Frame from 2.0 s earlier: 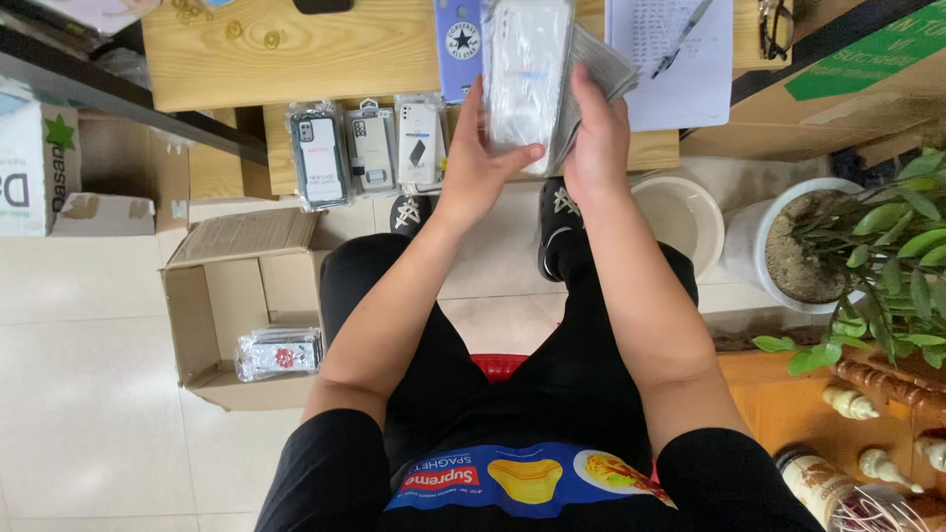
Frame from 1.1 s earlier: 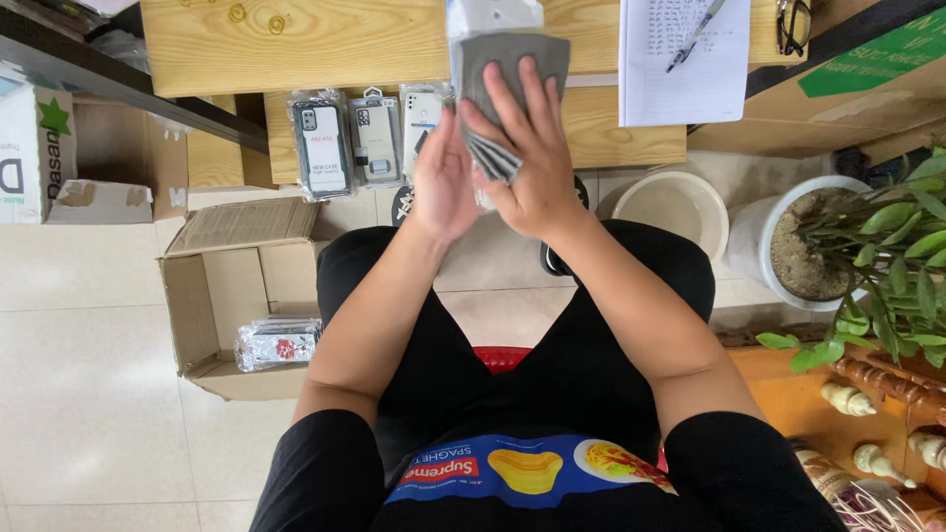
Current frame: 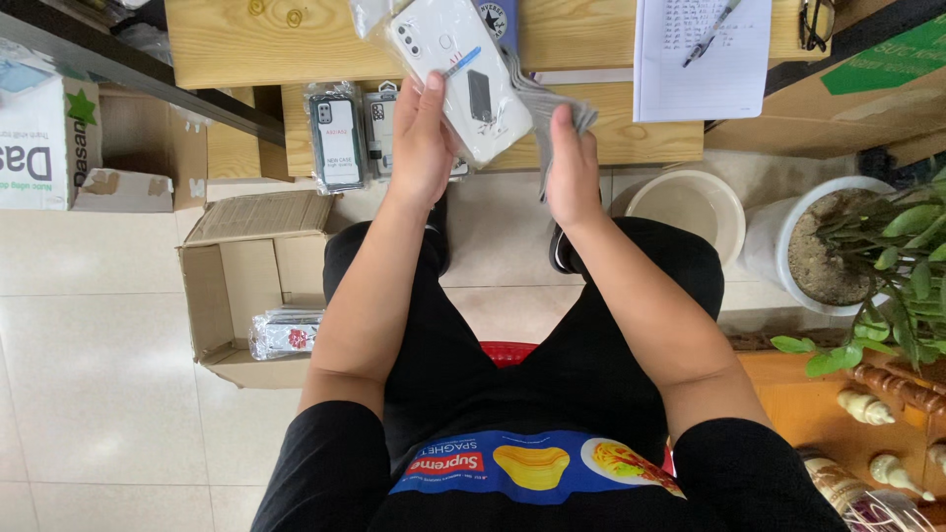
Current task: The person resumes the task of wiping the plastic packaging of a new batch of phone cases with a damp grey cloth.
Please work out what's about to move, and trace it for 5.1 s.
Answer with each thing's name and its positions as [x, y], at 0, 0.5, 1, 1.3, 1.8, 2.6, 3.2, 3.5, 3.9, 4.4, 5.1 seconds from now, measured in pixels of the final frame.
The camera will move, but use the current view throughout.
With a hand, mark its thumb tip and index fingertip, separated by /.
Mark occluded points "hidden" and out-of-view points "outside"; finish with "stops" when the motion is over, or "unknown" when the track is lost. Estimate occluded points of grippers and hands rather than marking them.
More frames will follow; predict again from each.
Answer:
clear phone case in plastic packaging: [458, 68] [540, 136] [477, 83] [517, 137] [458, 89] [526, 139] [448, 89] [510, 131] [505, 144] [498, 155] [488, 162]
folded grey cloth: [550, 118] [606, 79] [495, 141] [527, 82] [534, 116] [555, 106] [482, 185] [541, 116] [516, 100] [494, 131] [514, 119]
left hand: [433, 84]/[445, 59] [523, 147]/[544, 144] [431, 87]/[508, 85] [508, 140]/[538, 113] [442, 92]/[477, 77] [525, 140]/[526, 93] [446, 107]/[424, 58] [510, 146]/[497, 95] [505, 159]/[506, 97] [509, 162]/[519, 134] [501, 170]/[506, 155]
right hand: [564, 115]/[532, 104] [639, 85]/[606, 61] [458, 202]/[447, 149] [519, 122]/[521, 65] [545, 154]/[521, 100] [566, 124]/[551, 67] [490, 205]/[463, 162] [556, 149]/[527, 95] [532, 157]/[498, 100] [470, 193]/[450, 147] [513, 161]/[484, 137]

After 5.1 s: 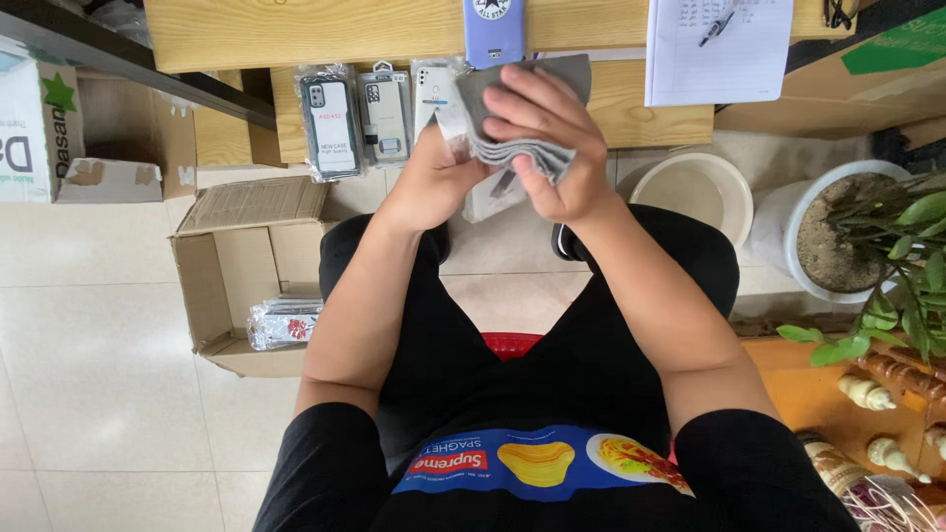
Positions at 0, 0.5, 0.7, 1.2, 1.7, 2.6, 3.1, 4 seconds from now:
clear phone case in plastic packaging: [491, 155] [483, 131] [484, 134] [505, 162] [495, 170] [486, 169] [490, 147] [495, 161]
folded grey cloth: [520, 111] [577, 95] [491, 122] [550, 93] [515, 107] [502, 119] [550, 99] [513, 107]
left hand: [505, 164]/[511, 148] [493, 144]/[502, 83] [514, 159]/[529, 117] [521, 162]/[527, 107] [512, 157]/[516, 142] [503, 167]/[520, 158] [492, 153]/[496, 72] [502, 151]/[523, 100]
right hand: [520, 158]/[488, 130] [599, 103]/[570, 64] [475, 189]/[458, 128] [548, 95]/[541, 54] [500, 167]/[479, 124] [492, 196]/[456, 124] [584, 81]/[564, 80] [515, 153]/[499, 94]

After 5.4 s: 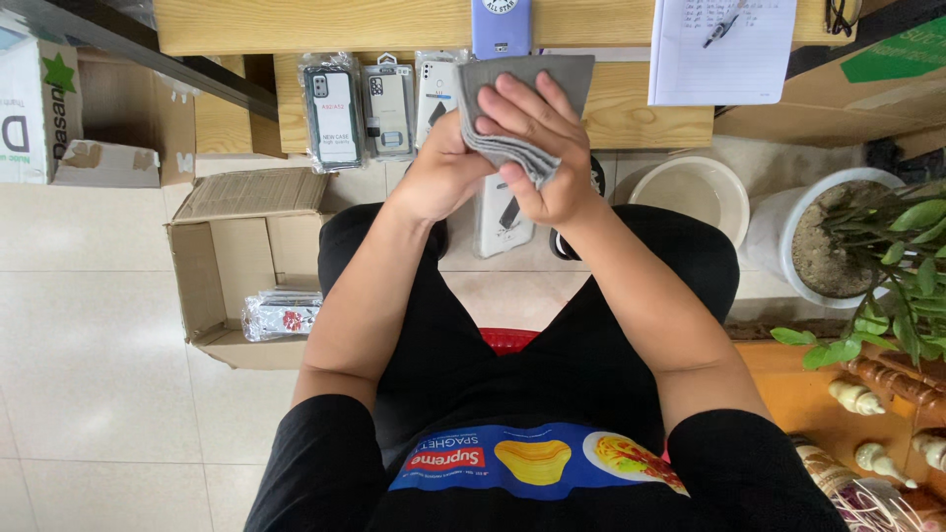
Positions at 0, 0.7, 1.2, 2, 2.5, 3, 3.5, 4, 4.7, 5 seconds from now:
clear phone case in plastic packaging: [504, 185] [500, 151] [504, 130] [497, 119] [494, 86] [498, 68] [539, 136] [497, 70] [552, 135] [433, 47]
folded grey cloth: [520, 109] [572, 100] [577, 103] [548, 96] [580, 86] [506, 114] [590, 73] [504, 131] [608, 70] [571, 100]
left hand: [518, 163]/[517, 161] [491, 135]/[496, 62] [481, 96]/[506, 88] [460, 83]/[500, 60] [452, 72]/[514, 58] [440, 78]/[523, 79] [535, 150]/[551, 105] [442, 81]/[510, 87] [530, 183]/[561, 123] [453, 92]/[417, 35]
right hand: [510, 166]/[481, 123] [591, 79]/[568, 92] [587, 82]/[580, 90] [533, 132]/[538, 68] [604, 85]/[582, 48] [461, 184]/[454, 116] [617, 60]/[585, 24] [477, 192]/[470, 123] [649, 48]/[601, 27] [638, 77]/[572, 66]

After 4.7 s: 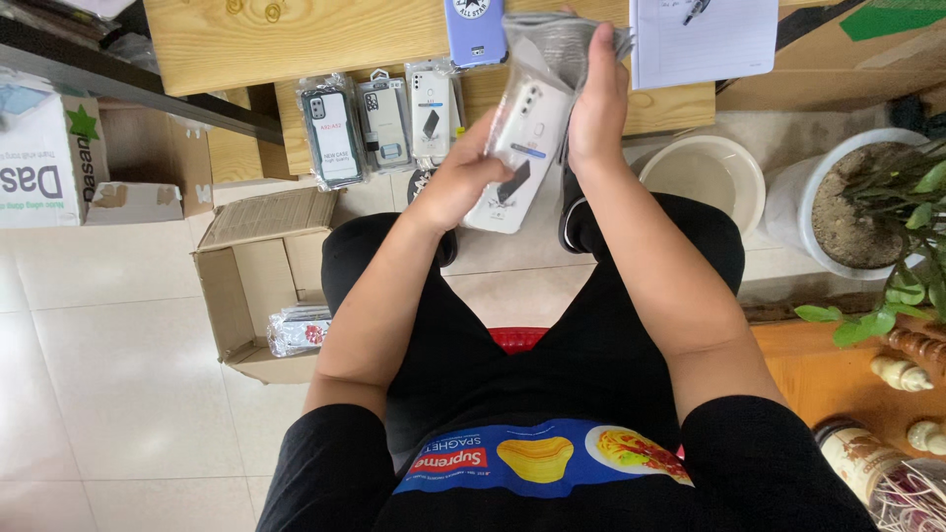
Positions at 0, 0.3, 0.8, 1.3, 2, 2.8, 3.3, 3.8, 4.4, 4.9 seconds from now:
clear phone case in plastic packaging: [526, 133] [400, 62] [422, 75] [449, 109] [400, 79] [427, 75] [445, 67] [415, 72] [507, 128] [419, 76]
folded grey cloth: [573, 62] [543, 96] [543, 91] [567, 78] [541, 111] [549, 109] [565, 76] [449, 144] [520, 64] [451, 157]
left hand: [510, 181]/[534, 120] [425, 102]/[383, 52] [471, 98]/[480, 101] [491, 135]/[504, 141] [446, 99]/[442, 79] [467, 94]/[457, 63] [479, 111]/[474, 67] [364, 76]/[425, 29] [523, 158]/[533, 95] [373, 64]/[438, 23]
right hand: [608, 36]/[563, 21] [603, 66]/[542, 63] [580, 86]/[529, 54] [599, 93]/[569, 35] [578, 105]/[546, 82] [545, 102]/[526, 85] [559, 67]/[545, 56] [435, 222]/[418, 188] [518, 106]/[499, 39] [446, 240]/[414, 173]

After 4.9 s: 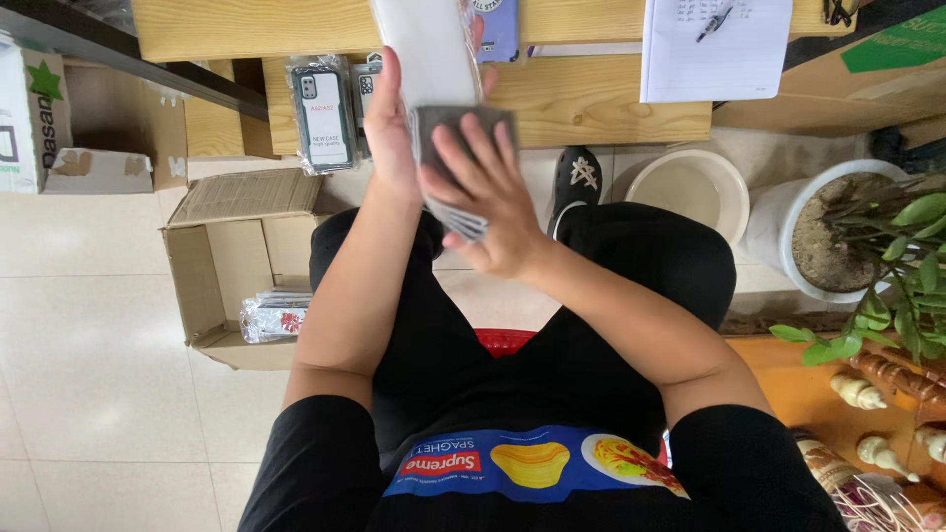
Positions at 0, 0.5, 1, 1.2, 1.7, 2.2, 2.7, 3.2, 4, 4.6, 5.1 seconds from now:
clear phone case in plastic packaging: [433, 74] [511, 132] [501, 137] [494, 142] [490, 145] [493, 145] [493, 153] [480, 150] [445, 110] [473, 117] [507, 165]
folded grey cloth: [461, 163] [533, 73] [575, 83] [505, 102] [511, 107] [572, 93] [512, 117] [545, 91] [499, 139] [571, 93] [563, 76]
left hand: [387, 57]/[456, 18] [502, 126]/[553, 118] [493, 152]/[524, 91] [506, 145]/[517, 119] [497, 161]/[526, 151] [492, 149]/[494, 63] [515, 163]/[531, 127] [480, 141]/[472, 57] [419, 75]/[423, 43] [437, 82]/[465, 49] [495, 131]/[519, 107]
right hand: [450, 248]/[420, 176] [517, 119]/[509, 43] [589, 116]/[549, 56] [496, 162]/[466, 102] [497, 151]/[468, 111] [573, 123]/[566, 63] [478, 184]/[453, 128] [545, 97]/[535, 85] [488, 184]/[489, 120] [589, 107]/[573, 53] [568, 86]/[551, 39]

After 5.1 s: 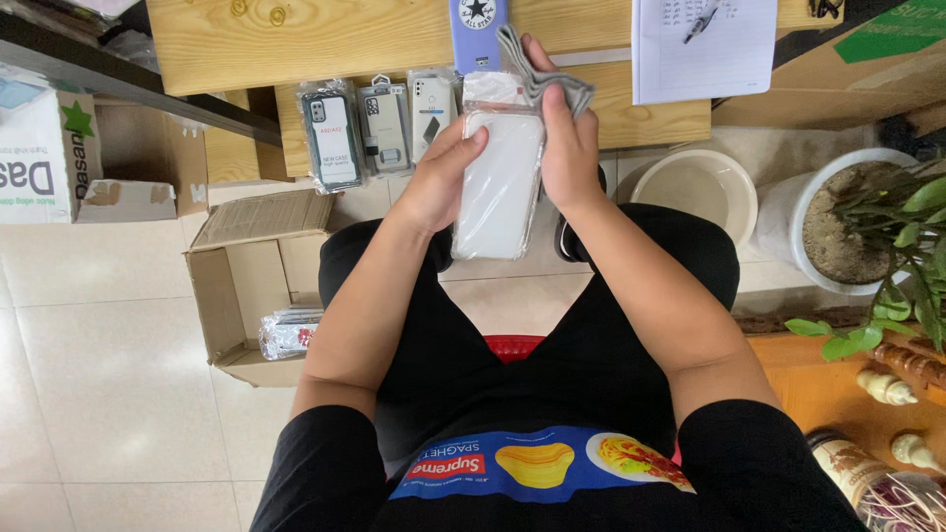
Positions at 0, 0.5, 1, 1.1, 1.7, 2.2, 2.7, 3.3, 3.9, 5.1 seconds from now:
clear phone case in plastic packaging: [500, 170] [405, 100] [502, 167] [505, 165] [487, 175] [478, 154] [483, 178] [487, 166] [405, 96] [442, 103]
folded grey cloth: [547, 83] [478, 168] [553, 85] [571, 85] [538, 93] [504, 123] [551, 103] [500, 104] [440, 173] [473, 200]
left hand: [485, 138]/[509, 115] [348, 58]/[412, 38] [493, 136]/[517, 118] [487, 131]/[511, 112] [482, 194]/[512, 127] [479, 187]/[487, 74] [469, 186]/[504, 124] [452, 124]/[502, 114] [351, 62]/[395, 42] [404, 83]/[435, 47]
right hand: [552, 91]/[534, 49] [481, 212]/[465, 150] [576, 101]/[543, 43] [603, 79]/[556, 43] [529, 114]/[522, 64] [516, 171]/[490, 108] [565, 93]/[524, 65] [475, 154]/[471, 95] [428, 256]/[397, 197] [487, 212]/[451, 164]

